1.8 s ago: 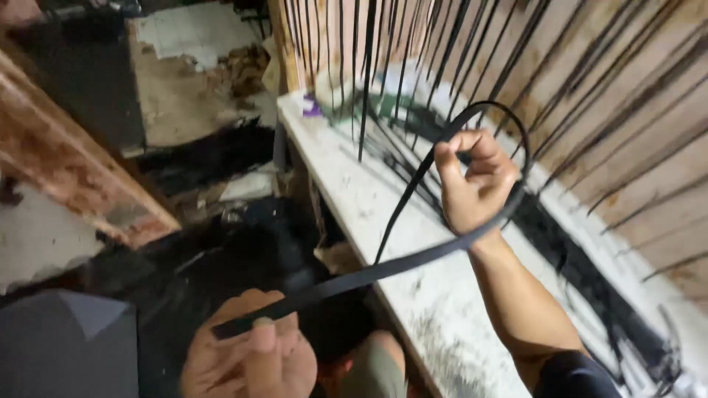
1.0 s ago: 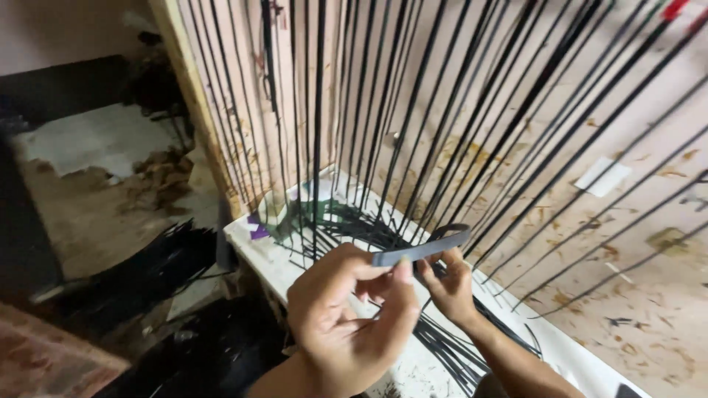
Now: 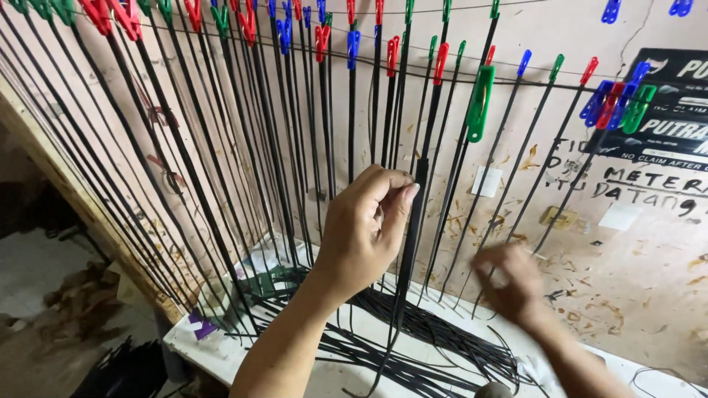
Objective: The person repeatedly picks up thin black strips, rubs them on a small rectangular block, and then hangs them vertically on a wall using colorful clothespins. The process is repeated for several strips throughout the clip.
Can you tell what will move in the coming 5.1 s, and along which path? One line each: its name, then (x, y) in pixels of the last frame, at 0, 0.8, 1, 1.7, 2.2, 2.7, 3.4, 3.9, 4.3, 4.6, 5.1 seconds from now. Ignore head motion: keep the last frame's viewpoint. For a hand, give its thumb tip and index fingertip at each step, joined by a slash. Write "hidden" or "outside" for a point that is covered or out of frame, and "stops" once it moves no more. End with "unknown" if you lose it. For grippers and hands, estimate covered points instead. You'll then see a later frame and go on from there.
thin black strip: (404, 282) (427, 264) (426, 255) (424, 244) (430, 247) (431, 250) (391, 246) (325, 244) (281, 248) (267, 255) (259, 212)
large green clothespin: (480, 103) (483, 53) (472, 65) (464, 91) (462, 92) (462, 95) (405, 85) (300, 68) (236, 48) (203, 39) (184, 32)
left hand: (412, 190)/(414, 190) (434, 173)/(438, 168) (439, 163)/(438, 169) (446, 149)/(444, 155) (446, 146)/(440, 151) (446, 148)/(444, 150) (388, 190)/(385, 142) (302, 189)/(303, 151) (267, 186)/(261, 158) (248, 196)/(245, 174) (235, 206)/(231, 185)
right hand: (474, 266)/(475, 269) (471, 67)/(485, 22) (478, 42)/(478, 14) (470, 48)/(467, 56) (467, 51)/(465, 64) (463, 56)/(461, 63) (402, 45)/(414, 72) (284, 31)/(297, 48) (216, 13)/(249, 46) (179, 4)/(207, 34) outside/(174, 9)

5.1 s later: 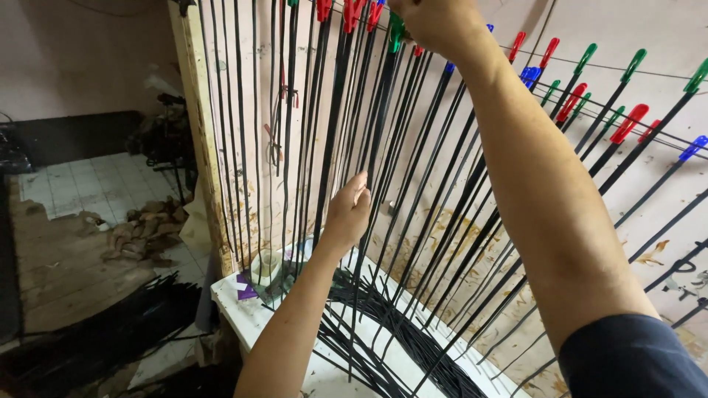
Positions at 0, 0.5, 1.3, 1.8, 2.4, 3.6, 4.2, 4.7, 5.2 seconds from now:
thin black strip: (370, 205) (362, 183) hidden hidden hidden hidden hidden hidden hidden
thin black strip: hidden hidden hidden hidden (399, 391) (399, 391) (390, 372) outside outside
left hand: (368, 191)/(365, 171) (364, 196)/(358, 175) (426, 299)/(429, 287) outside outside outside outside outside outside
right hand: outside/(398, 10) (427, 8)/(427, 27) (491, 265)/(488, 260) outside outside outside outside outside outside

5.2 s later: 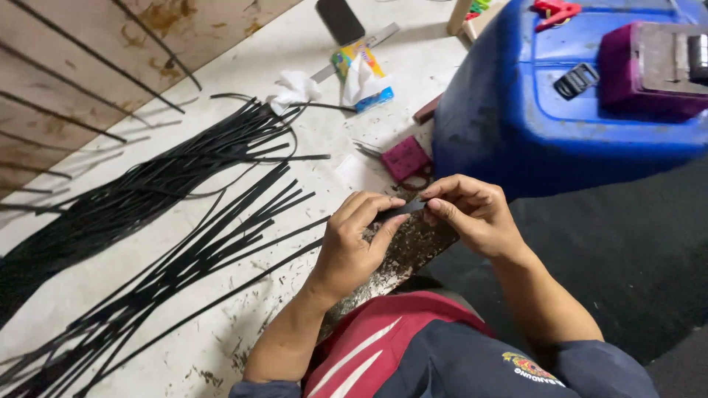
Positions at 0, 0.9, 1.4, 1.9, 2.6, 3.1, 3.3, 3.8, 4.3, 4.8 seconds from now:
thin black strip: (238, 290) (706, 140) outside outside outside outside outside outside outside outside
left hand: (405, 215)/(405, 202) (652, 87)/(654, 90) (679, 52)/(684, 47) (668, 43)/(674, 38) (686, 54)/(685, 49) (694, 57)/(691, 54) (693, 58)/(690, 55) (686, 58)/(684, 55) (689, 56)/(690, 54) (691, 56)/(691, 55)
right hand: (432, 204)/(426, 198) outside/(704, 89) outside outside outside outside outside outside outside outside

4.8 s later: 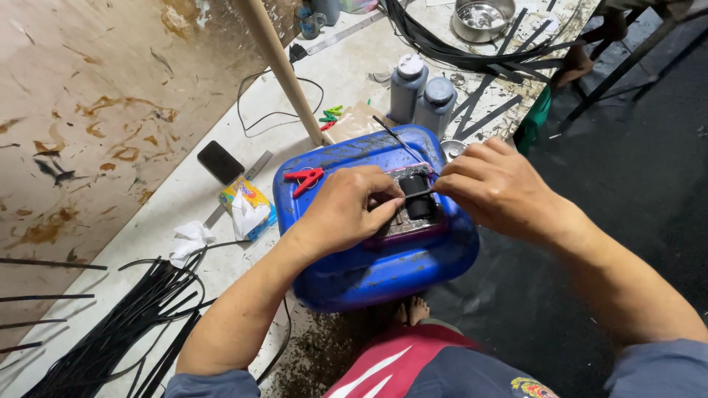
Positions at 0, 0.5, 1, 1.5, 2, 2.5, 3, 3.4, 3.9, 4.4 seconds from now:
thin black strip: (285, 304) (290, 301) (290, 299) (408, 197) (416, 197) (418, 196) (419, 197) (412, 198) (414, 197) (426, 195)
right hand: (437, 188)/(440, 190) (421, 192)/(424, 193) (423, 193)/(428, 193) (441, 188)/(444, 185) (455, 188)/(458, 183) (452, 188)/(458, 188) (444, 189)/(451, 190) (421, 195)/(430, 194) (425, 193)/(435, 193) (437, 194)/(444, 189)

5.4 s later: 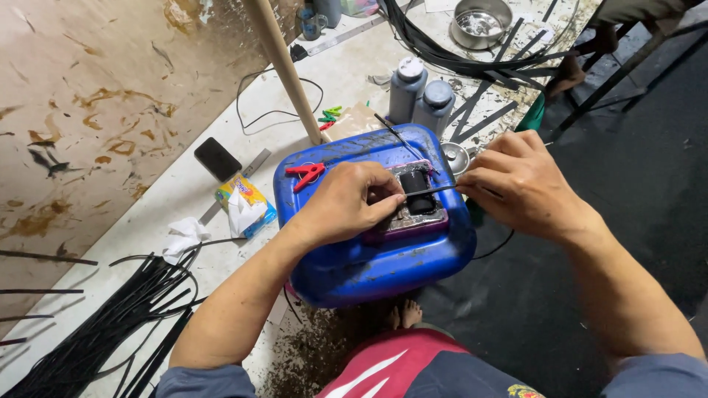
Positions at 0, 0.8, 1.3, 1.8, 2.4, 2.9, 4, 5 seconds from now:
thin black strip: (434, 190) (413, 196) (414, 195) (419, 196) (415, 195) (417, 195) (423, 194) (440, 192)
right hand: (458, 184)/(466, 183) (421, 191)/(433, 192) (424, 190)/(435, 191) (428, 189)/(442, 192) (422, 188)/(434, 191) (426, 189)/(437, 189) (429, 188)/(438, 186) (435, 191)/(448, 189)

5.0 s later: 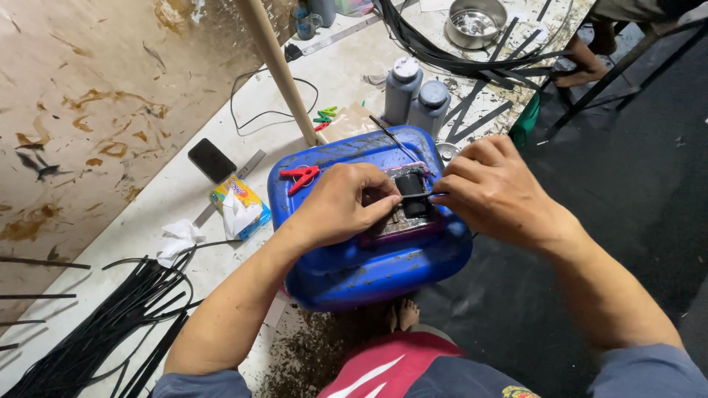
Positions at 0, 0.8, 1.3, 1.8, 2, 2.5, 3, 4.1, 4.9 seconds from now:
thin black strip: (436, 193) (473, 232) (483, 233) (487, 232) (491, 231) (506, 244) (513, 272) outside outside
left hand: (396, 202)/(395, 200) (392, 204)/(403, 199) (397, 205)/(422, 195) (399, 211)/(433, 189) (401, 213)/(438, 190) (420, 214)/(421, 203) (441, 243)/(424, 260) outside outside
right hand: (431, 193)/(444, 190) (438, 187)/(452, 189) (455, 185)/(466, 187) (459, 184)/(475, 187) (464, 183)/(480, 187) (479, 194)/(494, 197) (487, 217)/(502, 220) outside outside

